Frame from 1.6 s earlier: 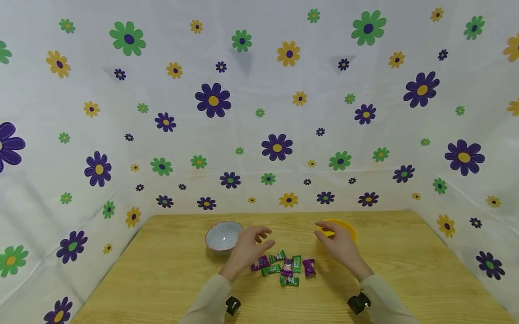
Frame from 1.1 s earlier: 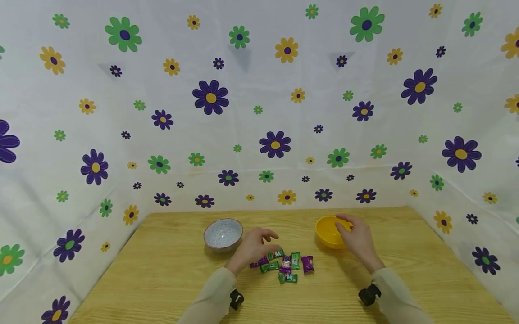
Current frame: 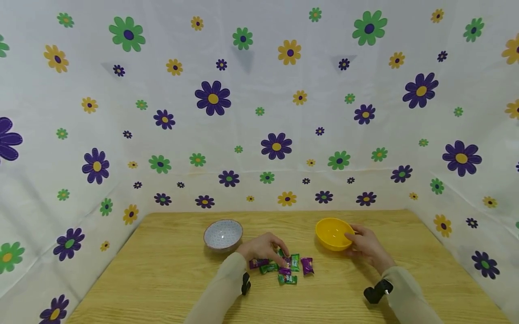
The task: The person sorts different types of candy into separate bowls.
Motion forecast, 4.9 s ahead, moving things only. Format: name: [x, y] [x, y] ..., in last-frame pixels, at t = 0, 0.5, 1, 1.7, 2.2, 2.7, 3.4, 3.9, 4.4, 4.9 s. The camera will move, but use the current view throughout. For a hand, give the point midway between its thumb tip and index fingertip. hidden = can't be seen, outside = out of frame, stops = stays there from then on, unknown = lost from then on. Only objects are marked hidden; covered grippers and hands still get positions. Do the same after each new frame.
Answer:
purple wrapped candy: [285, 266] [285, 266] [285, 266] [286, 264] [290, 256] [300, 239] [314, 232] [322, 230] [321, 237] [334, 241]
left hand: [279, 255] [278, 256] [278, 257] [277, 250] [281, 244] [287, 229] [298, 222] [307, 221] [307, 226] [295, 232]

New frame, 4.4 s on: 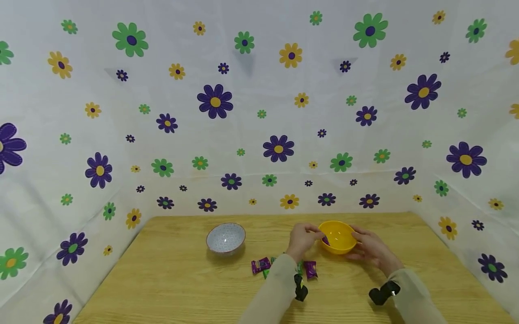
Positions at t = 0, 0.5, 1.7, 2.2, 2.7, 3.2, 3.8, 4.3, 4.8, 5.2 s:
purple wrapped candy: [324, 239] [337, 243] stops
purple wrapped candy: [311, 270] [311, 270] [311, 271] [311, 270] [311, 269] [312, 270] [313, 269] [312, 261] [314, 248] [320, 240]
left hand: [310, 229] [298, 235] [301, 259] [300, 259] [299, 258] [299, 256] [299, 254] [299, 248] [300, 237] [303, 229]

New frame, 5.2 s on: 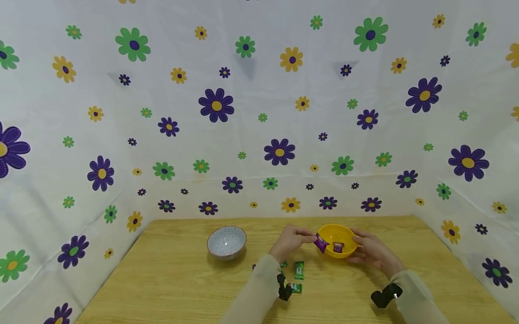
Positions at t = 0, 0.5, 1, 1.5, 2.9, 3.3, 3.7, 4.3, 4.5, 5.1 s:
left hand: [305, 232] [310, 229] [311, 229] [313, 229] [263, 247] [253, 256] [252, 260] stops

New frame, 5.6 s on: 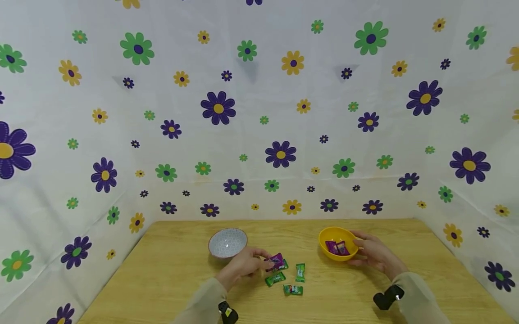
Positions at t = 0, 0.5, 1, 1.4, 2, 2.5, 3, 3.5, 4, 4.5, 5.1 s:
purple wrapped candy: [276, 262] [291, 251] [302, 244] [308, 243] [316, 241] [327, 238] [332, 240] [337, 241] [339, 245] [332, 244] [332, 244]
left hand: [265, 255] [280, 245] [290, 238] [296, 237] [304, 236] [313, 233] [318, 235] [321, 234] [323, 237] [312, 233] [293, 235]

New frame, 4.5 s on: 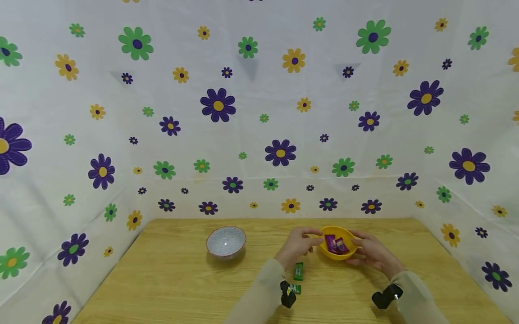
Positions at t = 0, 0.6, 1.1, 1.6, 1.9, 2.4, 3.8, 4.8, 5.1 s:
left hand: [311, 232] [292, 234] [270, 226] [247, 223] [232, 220] [211, 220] [206, 233] stops

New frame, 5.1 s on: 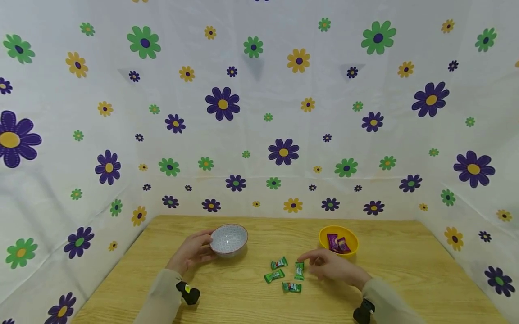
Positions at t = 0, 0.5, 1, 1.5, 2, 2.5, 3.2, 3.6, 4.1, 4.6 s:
green wrapped candy: [299, 270] [299, 270] [303, 273] [305, 275] [304, 273] [301, 270] [288, 257] [280, 249] [267, 242] [254, 236]
right hand: [292, 258] [289, 262] [293, 266] [296, 269] [294, 267] [292, 264] [280, 253] [272, 246] [260, 239] [247, 234]

